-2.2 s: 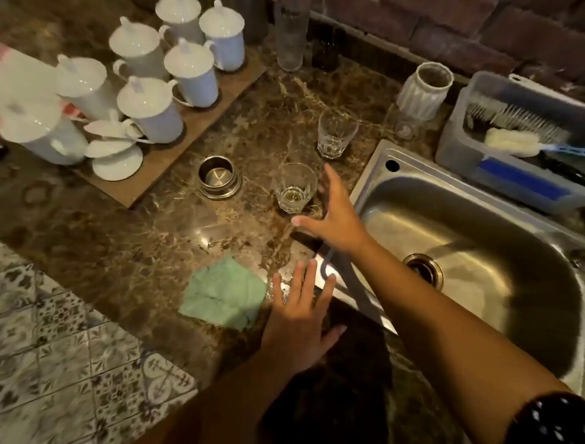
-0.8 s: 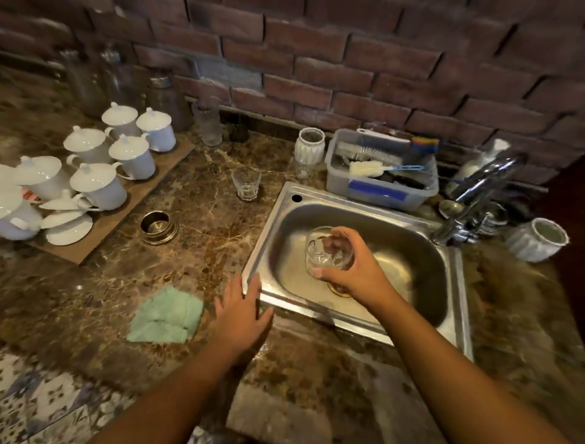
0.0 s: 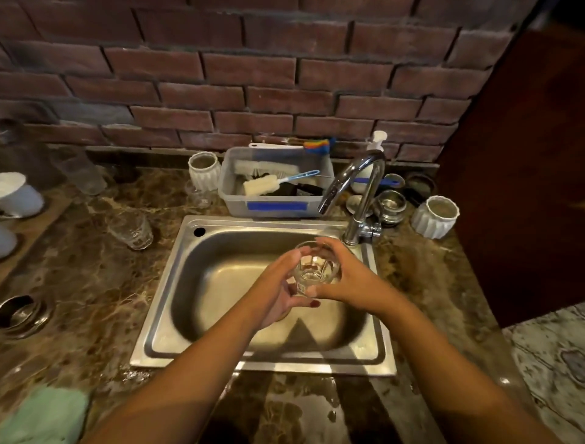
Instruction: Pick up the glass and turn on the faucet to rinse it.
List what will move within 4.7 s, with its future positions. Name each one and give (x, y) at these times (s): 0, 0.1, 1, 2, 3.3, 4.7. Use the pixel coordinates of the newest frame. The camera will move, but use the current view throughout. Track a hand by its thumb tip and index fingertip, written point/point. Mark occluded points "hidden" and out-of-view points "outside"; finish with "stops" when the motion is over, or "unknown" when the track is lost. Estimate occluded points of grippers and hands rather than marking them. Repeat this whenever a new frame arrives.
clear faceted drinking glass: (315, 268) (313, 264) (313, 245) (307, 253) (299, 256) (297, 256)
left hand: (301, 254)/(315, 252) (304, 245)/(317, 250) (299, 234)/(309, 238) (295, 242)/(305, 246) (291, 240)/(302, 253) (289, 255)/(303, 257)
right hand: (305, 293)/(312, 240) (320, 278)/(323, 229) (382, 207)/(367, 219) (387, 207)/(370, 219) (296, 256)/(298, 233) (299, 251)/(297, 234)

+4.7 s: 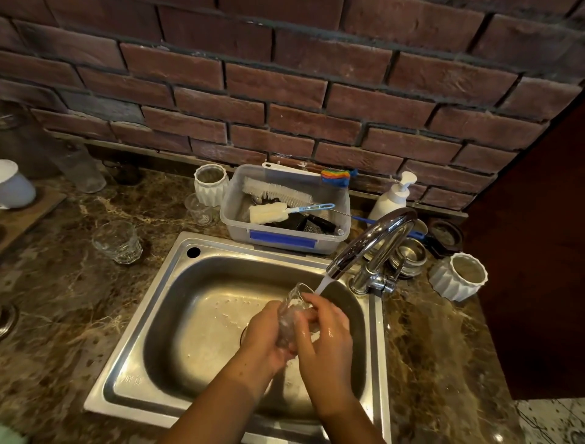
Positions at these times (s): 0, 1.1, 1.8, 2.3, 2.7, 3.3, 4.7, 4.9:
clear faceted drinking glass: (295, 314) (301, 311) (306, 317) (298, 312) (298, 308) (296, 301) (301, 310) (307, 306)
left hand: (287, 307)/(302, 312) (286, 295)/(301, 302) (291, 289)/(304, 291) (280, 290)/(292, 296) (278, 285)/(292, 291) (287, 285)/(295, 295) (302, 279)/(326, 304) (300, 272)/(334, 293)
right hand: (298, 311)/(298, 291) (291, 324)/(280, 327) (300, 309)/(288, 301) (288, 303)/(276, 304) (289, 297)/(276, 296) (280, 320)/(271, 318) (298, 283)/(301, 299) (311, 272)/(312, 280)

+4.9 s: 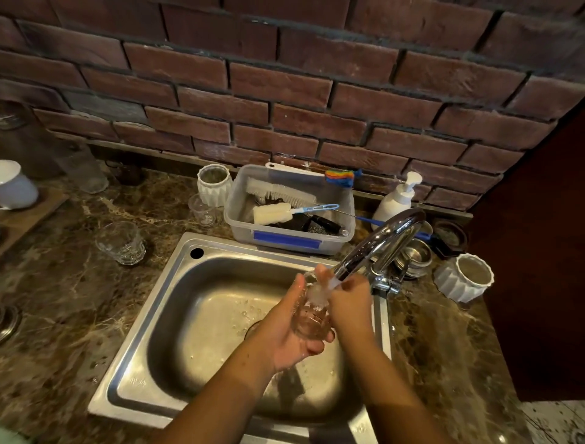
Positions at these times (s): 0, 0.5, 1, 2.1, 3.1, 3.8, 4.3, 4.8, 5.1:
clear faceted drinking glass: (314, 308) (317, 312) (312, 317) (300, 310) (305, 295) (295, 305) (297, 302) (303, 308) (305, 306)
left hand: (306, 273)/(340, 295) (310, 275)/(341, 305) (303, 277)/(331, 300) (294, 288)/(317, 303) (285, 273)/(296, 276) (281, 282)/(293, 289) (283, 273)/(293, 286) (289, 282)/(302, 292) (291, 283)/(303, 294)
right hand: (316, 273)/(318, 281) (326, 273)/(317, 287) (323, 272)/(320, 305) (288, 296)/(291, 317) (314, 312)/(311, 301) (313, 326)/(307, 306) (330, 306)/(309, 301) (306, 302)/(293, 298) (306, 310)/(292, 302)

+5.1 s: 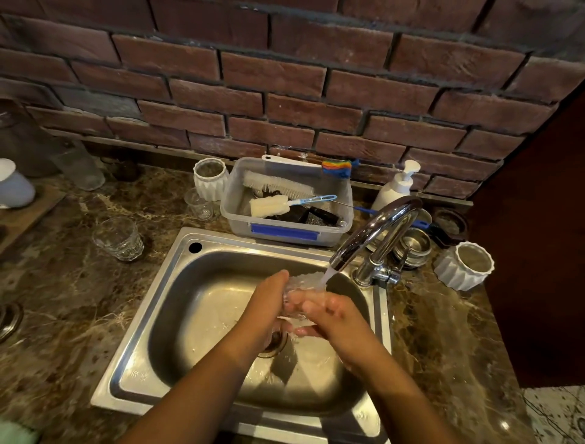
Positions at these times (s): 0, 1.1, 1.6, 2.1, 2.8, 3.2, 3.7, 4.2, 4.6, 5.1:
clear faceted drinking glass: (303, 297) (303, 295) (306, 295) (311, 288) (305, 289) (309, 290) (303, 304) (304, 296) (310, 303) (300, 298)
left hand: (289, 274)/(301, 285) (287, 271)/(299, 275) (290, 273)/(301, 276) (298, 266)/(305, 267) (289, 268)/(303, 280) (293, 269)/(304, 272) (302, 266)/(330, 299) (304, 273)/(326, 282) (294, 275)/(324, 301) (290, 271)/(316, 285)
right hand: (303, 301)/(289, 293) (300, 303)/(289, 298) (295, 300)/(282, 298) (304, 287)/(291, 287) (295, 301)/(284, 301) (300, 282)/(290, 281) (302, 270)/(309, 296) (293, 267)/(302, 267) (317, 262)/(315, 271) (294, 264)/(300, 270)

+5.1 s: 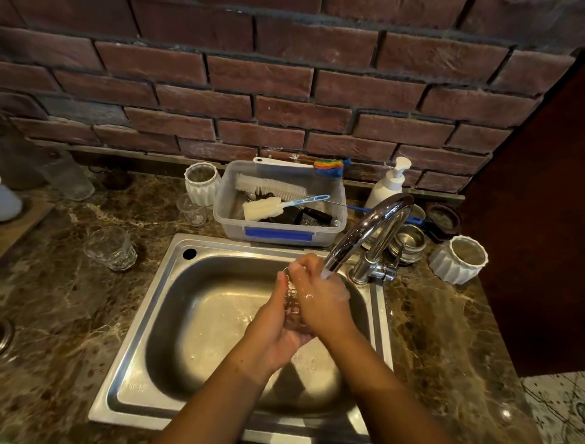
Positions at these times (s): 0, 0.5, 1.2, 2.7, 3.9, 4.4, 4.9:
left hand: (286, 274)/(312, 286) (307, 267)/(318, 281) (284, 273)/(318, 289) (305, 270)/(316, 278) (284, 268)/(316, 281) (318, 273)/(324, 283) (284, 275)/(316, 281)
right hand: (289, 267)/(296, 272) (310, 249)/(310, 253) (306, 256)/(305, 266) (308, 250)/(305, 251) (285, 279)/(299, 245) (314, 261)/(314, 248) (298, 258)/(296, 270)

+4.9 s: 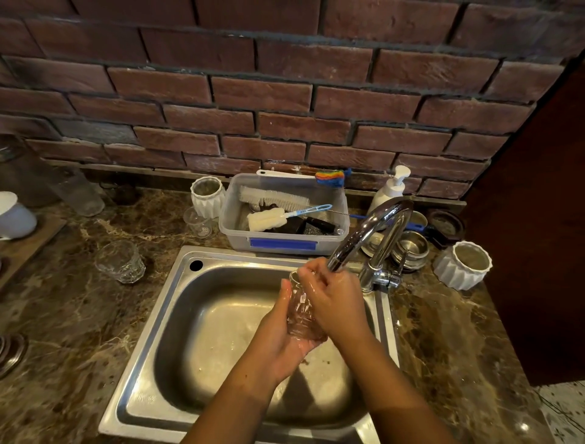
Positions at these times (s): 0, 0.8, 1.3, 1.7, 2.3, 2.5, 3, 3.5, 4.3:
clear faceted drinking glass: (304, 308) (312, 307) (313, 321) (308, 347) (311, 305) (315, 303) (309, 309) (313, 302) (310, 310)
left hand: (289, 283)/(320, 289) (301, 286)/(322, 294) (290, 289)/(304, 303) (287, 307)/(312, 326) (289, 289)/(306, 284) (286, 288)/(298, 283) (290, 288)/(295, 278) (286, 286)/(292, 277) (298, 281)/(308, 274)
right hand: (302, 266)/(300, 278) (312, 281)/(305, 288) (315, 298)/(302, 302) (298, 328)/(303, 325) (289, 332)/(312, 285) (291, 331)/(316, 283) (286, 337)/(308, 286) (292, 329)/(312, 281) (292, 338)/(308, 290)

